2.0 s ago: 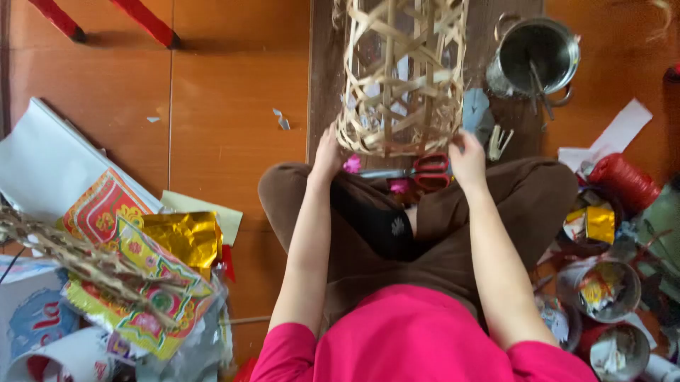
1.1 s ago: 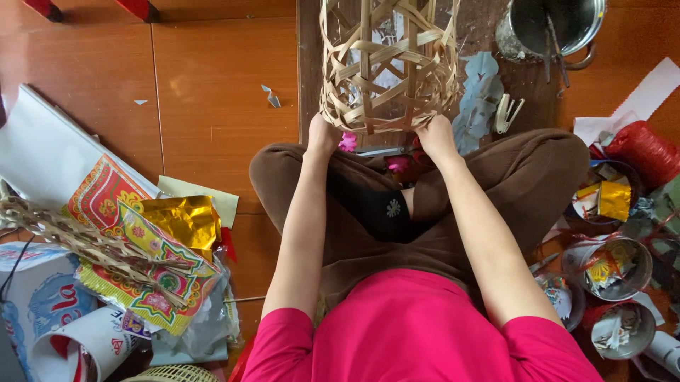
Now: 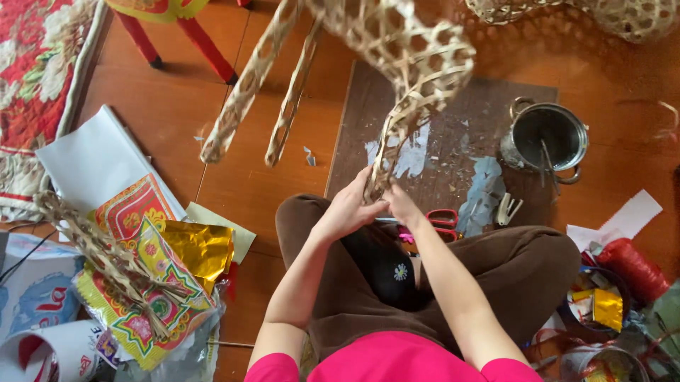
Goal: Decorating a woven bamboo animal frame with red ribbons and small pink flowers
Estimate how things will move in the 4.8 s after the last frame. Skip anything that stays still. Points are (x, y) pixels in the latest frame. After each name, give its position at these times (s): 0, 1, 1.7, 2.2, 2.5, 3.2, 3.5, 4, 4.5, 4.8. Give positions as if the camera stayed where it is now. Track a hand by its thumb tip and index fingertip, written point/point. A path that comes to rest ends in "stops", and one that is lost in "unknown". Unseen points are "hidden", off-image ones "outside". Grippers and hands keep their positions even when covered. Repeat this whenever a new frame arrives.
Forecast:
woven bamboo animal frame: (388, 42) (365, 74) (343, 70) (378, 76) (378, 83) (345, 92) (344, 89) (332, 122) (328, 123) (334, 111)
left hand: (390, 208)/(375, 165) (336, 178)/(347, 175) (282, 127)/(268, 117) (306, 172)/(291, 160) (240, 136)/(256, 111) (276, 122)/(277, 111) (258, 125)/(266, 118) (235, 159)/(230, 135) (220, 166)/(219, 145) (227, 138)/(234, 133)
right hand: (377, 191)/(383, 175) (380, 204)/(389, 189) (376, 162)/(388, 140) (393, 169)/(398, 159) (397, 170)/(406, 162) (391, 154)/(417, 130) (408, 135)/(430, 118) (453, 158)/(492, 132) (440, 171)/(461, 156) (424, 173)/(457, 141)

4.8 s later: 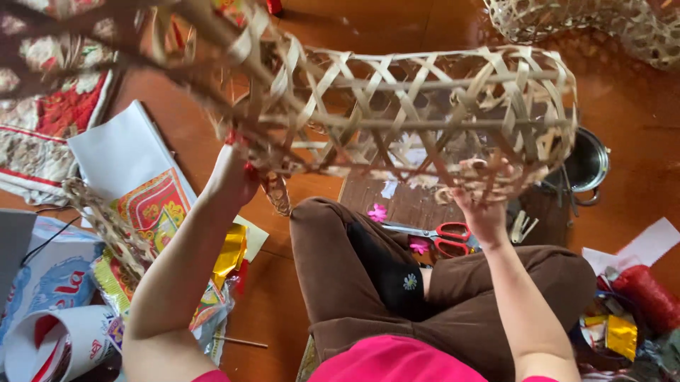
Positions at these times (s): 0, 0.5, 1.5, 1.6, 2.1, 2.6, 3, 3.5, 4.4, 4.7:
woven bamboo animal frame: (361, 115) (410, 116) (428, 119) (442, 124) (479, 126) (465, 111) (455, 153) (477, 133) (488, 95) (488, 126)
left hand: (252, 138)/(259, 133) (301, 114)/(319, 118) (325, 134)/(333, 117) (335, 134)/(338, 114) (379, 134)/(386, 116) (364, 136)/(362, 114) (356, 181)/(367, 162) (382, 155)/(394, 151) (392, 153)/(395, 146) (396, 160)/(394, 146)
right hand: (453, 183)/(491, 151) (449, 176)/(457, 161) (461, 174)/(470, 155) (473, 174)/(479, 153) (492, 197)/(497, 194) (503, 201)/(499, 191) (515, 169)/(509, 156) (519, 176)/(509, 162) (483, 184)/(501, 176) (488, 190)/(499, 188)

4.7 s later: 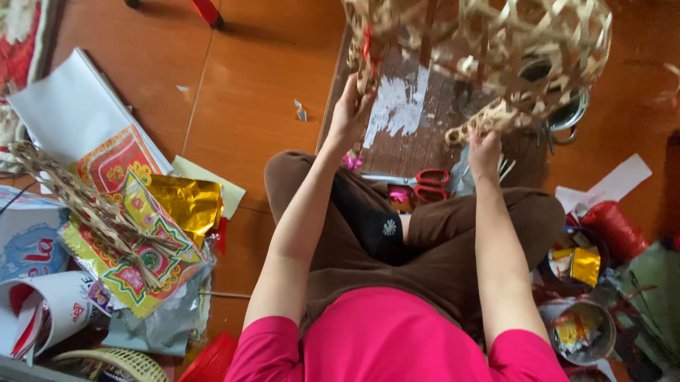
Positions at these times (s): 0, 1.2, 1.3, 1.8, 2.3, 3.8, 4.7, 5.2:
woven bamboo animal frame: (473, 48) outside stops
long red ribbon strip: hidden hidden hidden (663, 308) (557, 253) (509, 156) (456, 133) (449, 85)
left hand: (376, 91)/(374, 76) (320, 142)/(317, 146) (316, 142)/(314, 145) (309, 139)/(308, 144) (417, 196)/(428, 172) (427, 168)/(436, 129) (431, 124)/(429, 123) outside
right hand: (472, 127)/(482, 124) (523, 201)/(533, 187) (553, 214)/(564, 202) (602, 285)/(617, 295) (472, 209)/(470, 205) (590, 150)/(582, 134) (446, 137)/(444, 109) outside

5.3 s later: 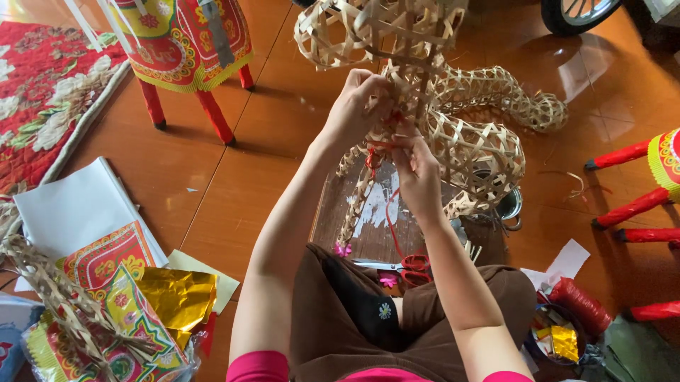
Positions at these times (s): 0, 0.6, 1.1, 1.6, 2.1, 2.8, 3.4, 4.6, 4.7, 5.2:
long red ribbon strip: (390, 207) (382, 202) (381, 195) (409, 186) (410, 124) (399, 200) (402, 200) (407, 200) (409, 201) (421, 216)
left hand: (389, 102)/(391, 86) (403, 114)/(399, 111) (404, 113)/(406, 112) (399, 110)/(404, 103) (408, 117)/(410, 110) (378, 114)/(390, 108) (370, 108)/(375, 114) (377, 111)/(376, 108) (377, 111)/(376, 109) (358, 128)/(362, 125)
right hand: (394, 152)/(393, 133) (400, 155)/(395, 154) (410, 145)/(404, 145) (436, 130)/(433, 131) (413, 123)/(413, 121) (403, 118)/(394, 106) (402, 119)/(392, 104) (403, 120)/(389, 102) (403, 121)/(389, 103) (396, 125)/(386, 113)

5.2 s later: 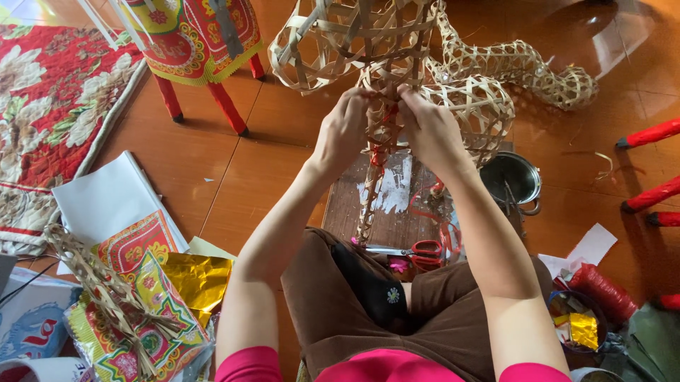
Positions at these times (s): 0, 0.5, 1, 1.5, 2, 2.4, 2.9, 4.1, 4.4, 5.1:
long red ribbon strip: (430, 196) (405, 191) (429, 202) (407, 194) (388, 188) (378, 179) (363, 165) (374, 163) (386, 157) (426, 139)
left hand: (364, 106)/(368, 103) (393, 114)/(398, 109) (394, 109)/(394, 104) (397, 120)/(398, 116) (401, 116)/(394, 122) (388, 117)/(390, 115) (396, 117)/(393, 129) (387, 106)/(390, 108) (396, 98)/(399, 96) (392, 110)/(385, 103)
right hand: (403, 101)/(393, 89) (406, 110)/(405, 85) (413, 112)/(413, 118) (409, 114)/(403, 109) (401, 123)/(397, 118) (407, 116)/(402, 115) (424, 112)/(423, 118) (403, 108)/(398, 117) (394, 96)/(393, 101) (389, 93)/(377, 82)

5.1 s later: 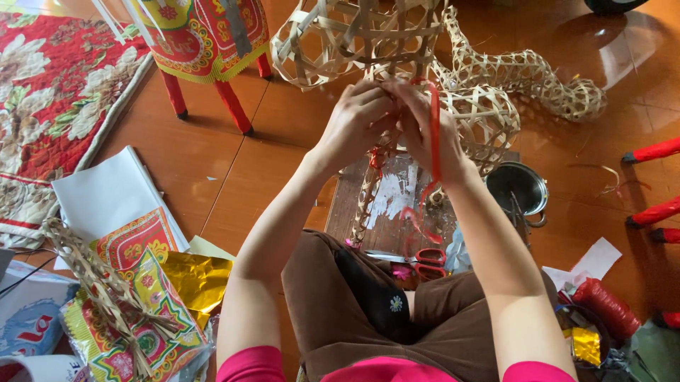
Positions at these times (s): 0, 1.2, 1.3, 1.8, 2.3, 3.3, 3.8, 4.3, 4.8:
long red ribbon strip: (435, 149) (383, 166) (388, 162) (392, 172) (380, 167) (357, 143) (351, 184) (271, 273) (307, 248)
red-handled scissors: (412, 261) (412, 261) (412, 261) (412, 261) (412, 261) (445, 237) (394, 140) (466, 219) (442, 254)
left hand: (402, 119)/(396, 112) (384, 112)/(364, 85) (380, 110)/(357, 84) (387, 115)/(372, 96) (390, 117)/(385, 115) (346, 171)/(349, 170) (332, 231)/(340, 242) (184, 267)/(189, 275) (299, 230)/(286, 211)
right hand: (400, 102)/(389, 91) (391, 115)/(389, 115) (393, 111)/(386, 110) (400, 104)/(396, 107) (371, 215)/(367, 197) (437, 250)/(436, 236) (404, 159)/(397, 163) (468, 231)/(467, 226) (443, 234)/(438, 239)

